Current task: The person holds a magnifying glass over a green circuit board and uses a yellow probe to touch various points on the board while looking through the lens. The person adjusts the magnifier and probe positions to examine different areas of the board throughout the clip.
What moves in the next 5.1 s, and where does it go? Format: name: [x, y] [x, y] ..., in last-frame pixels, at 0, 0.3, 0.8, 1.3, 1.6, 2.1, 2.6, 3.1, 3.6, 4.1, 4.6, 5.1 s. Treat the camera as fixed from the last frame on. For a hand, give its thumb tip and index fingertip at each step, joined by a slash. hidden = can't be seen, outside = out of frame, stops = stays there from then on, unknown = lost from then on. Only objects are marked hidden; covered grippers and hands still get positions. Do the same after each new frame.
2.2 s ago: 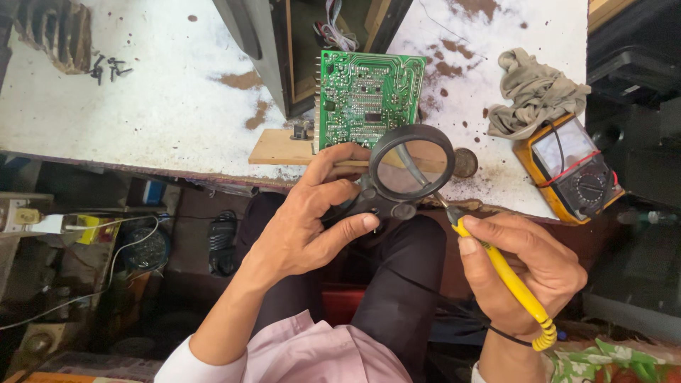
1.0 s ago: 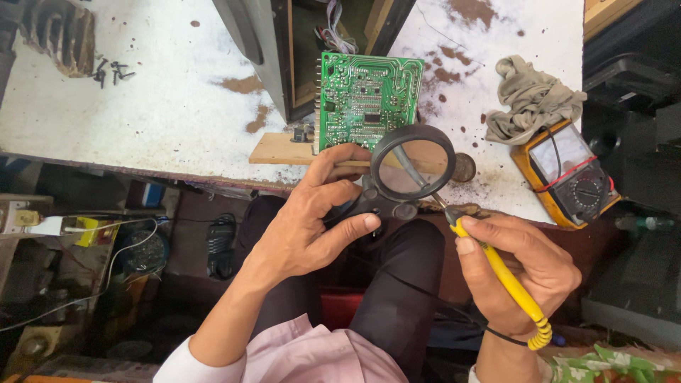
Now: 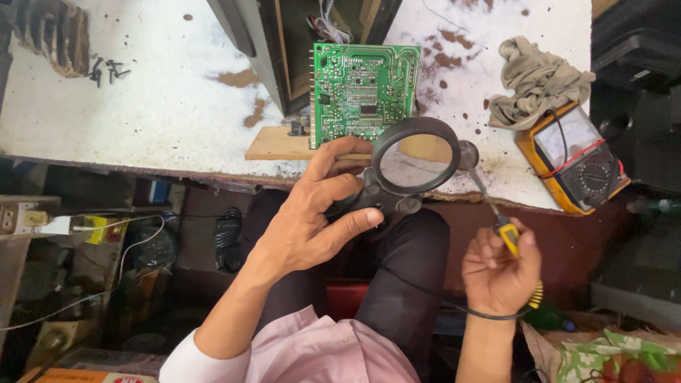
black magnifying glass: [405, 169] [394, 163] [466, 169] [493, 155] [486, 156] [475, 154] [476, 146] [477, 144] [481, 142] [486, 136] [489, 128] [489, 126]
yellow-handled soldering iron probe: [507, 233] [484, 236] [554, 240] [592, 229] [565, 227] [549, 221] [549, 209] [551, 206] [560, 203] [581, 185] [591, 171] [593, 167]
left hand: [379, 223]/[362, 201] [370, 218]/[352, 199] [448, 220]/[427, 204] [468, 205]/[447, 187] [459, 205]/[440, 187] [447, 204]/[429, 186] [447, 196]/[427, 178] [447, 193]/[427, 177] [452, 191]/[433, 174] [456, 185]/[436, 168] [460, 177]/[438, 163] [460, 176]/[440, 160]
right hand: [531, 238]/[514, 227] [501, 239]/[492, 226] [569, 244]/[566, 232] [621, 239]/[607, 225] [556, 220]/[561, 210] [532, 207]/[538, 196] [533, 198]/[539, 185] [535, 194]/[541, 178] [542, 189]/[547, 173] [567, 178]/[567, 168] [574, 166]/[574, 156] [574, 162]/[578, 147]

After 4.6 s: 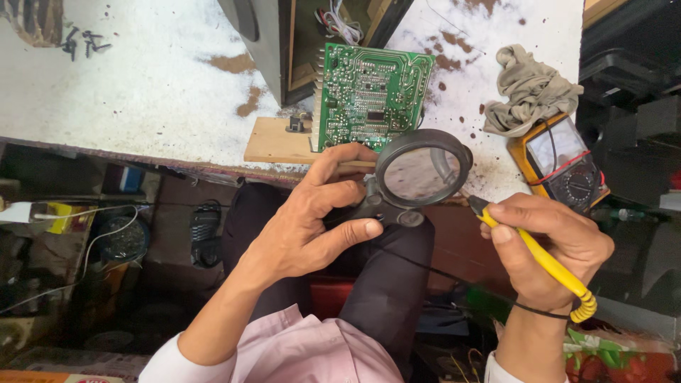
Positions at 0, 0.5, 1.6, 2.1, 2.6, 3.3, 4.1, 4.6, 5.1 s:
black magnifying glass: [413, 181] [413, 178] [413, 176] [413, 173] [413, 169] [414, 168] [413, 167] [413, 165] [400, 164]
yellow-handled soldering iron probe: [513, 232] [514, 231] [518, 229] [515, 224] [517, 224] [511, 220] [511, 219] [516, 220] [505, 243]
left hand: [378, 233]/[361, 212] [378, 232]/[363, 209] [378, 230]/[362, 207] [377, 225]/[361, 205] [378, 222]/[361, 202] [377, 222]/[362, 199] [376, 218]/[361, 198] stops
right hand: [497, 225]/[499, 214] [496, 223]/[501, 207] [500, 219]/[506, 206] [497, 216]/[504, 201] [504, 219]/[507, 206] [496, 215]/[499, 204] [496, 212]/[501, 200] [508, 218]/[513, 206] [522, 245]/[511, 233]

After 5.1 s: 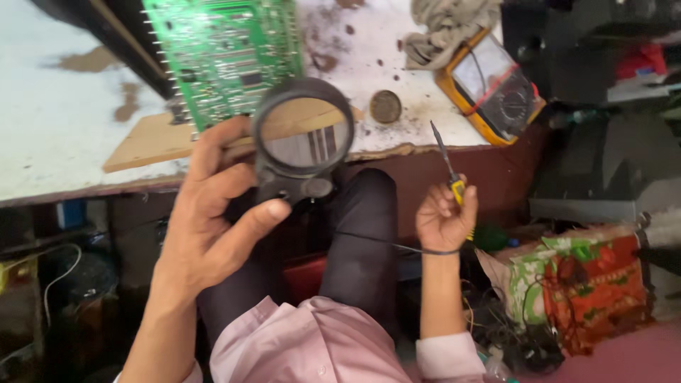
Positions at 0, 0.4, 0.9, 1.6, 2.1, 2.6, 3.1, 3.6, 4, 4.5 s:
black magnifying glass: [301, 141] [310, 143] [280, 152] [262, 151] [237, 123] [225, 112] stops
yellow-handled soldering iron probe: [456, 187] [462, 191] [461, 180] [382, 135] [410, 124] [403, 145] [400, 153] [370, 136] [363, 128] [361, 126]
left hand: [285, 210]/[269, 191] [299, 212]/[277, 197] [269, 218]/[243, 206] [250, 223]/[235, 201] [229, 203]/[222, 197] [214, 196]/[221, 185] [220, 201]/[223, 187] [219, 202]/[219, 189] stops
right hand: [474, 185]/[461, 176] [477, 191]/[467, 186] [504, 200]/[473, 181] [344, 145]/[371, 122] [424, 139]/[424, 107] [429, 158]/[420, 144] [421, 160]/[409, 149] [392, 138]/[381, 125] [378, 127]/[370, 111] [377, 125]/[370, 110]

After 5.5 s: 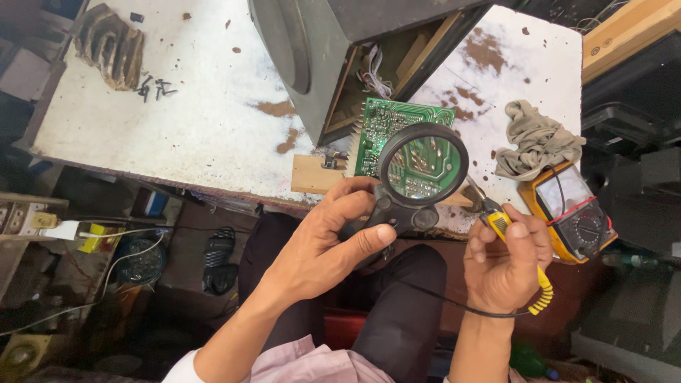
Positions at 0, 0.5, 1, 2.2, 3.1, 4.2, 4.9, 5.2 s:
yellow-handled soldering iron probe: [497, 221] [501, 222] [493, 226] [479, 219] stops
left hand: [389, 236]/[380, 222] [397, 233]/[390, 220] [395, 233]/[387, 221] [402, 234]/[395, 222] [400, 235]/[391, 223] stops
right hand: [520, 226]/[511, 214] [523, 228]/[515, 214] [516, 233]/[506, 220] [497, 221]/[487, 211] stops

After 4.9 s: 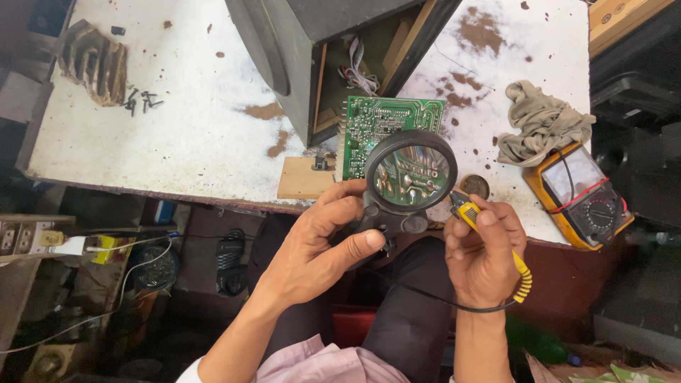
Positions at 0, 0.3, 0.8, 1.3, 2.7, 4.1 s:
yellow-handled soldering iron probe: [469, 214] [469, 213] [469, 213] [469, 213] [619, 256] [548, 256]
left hand: [379, 242]/[368, 233] [379, 240]/[372, 230] [378, 241]/[376, 228] [379, 241]/[377, 228] [369, 251]/[367, 238] [384, 250]/[379, 237]
right hand: [487, 217]/[478, 205] [486, 216]/[477, 204] [487, 216]/[478, 203] [487, 216]/[477, 203] [637, 265]/[615, 275] [548, 247]/[548, 240]

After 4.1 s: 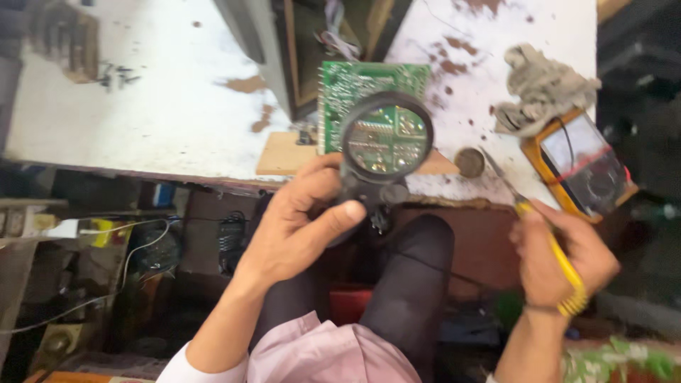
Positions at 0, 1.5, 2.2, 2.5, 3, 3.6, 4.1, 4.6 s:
yellow-handled soldering iron probe: [534, 221] [464, 175] stops
left hand: [357, 212]/[355, 201] [350, 203]/[346, 193] stops
right hand: [535, 212]/[536, 205] [483, 171]/[469, 165] stops

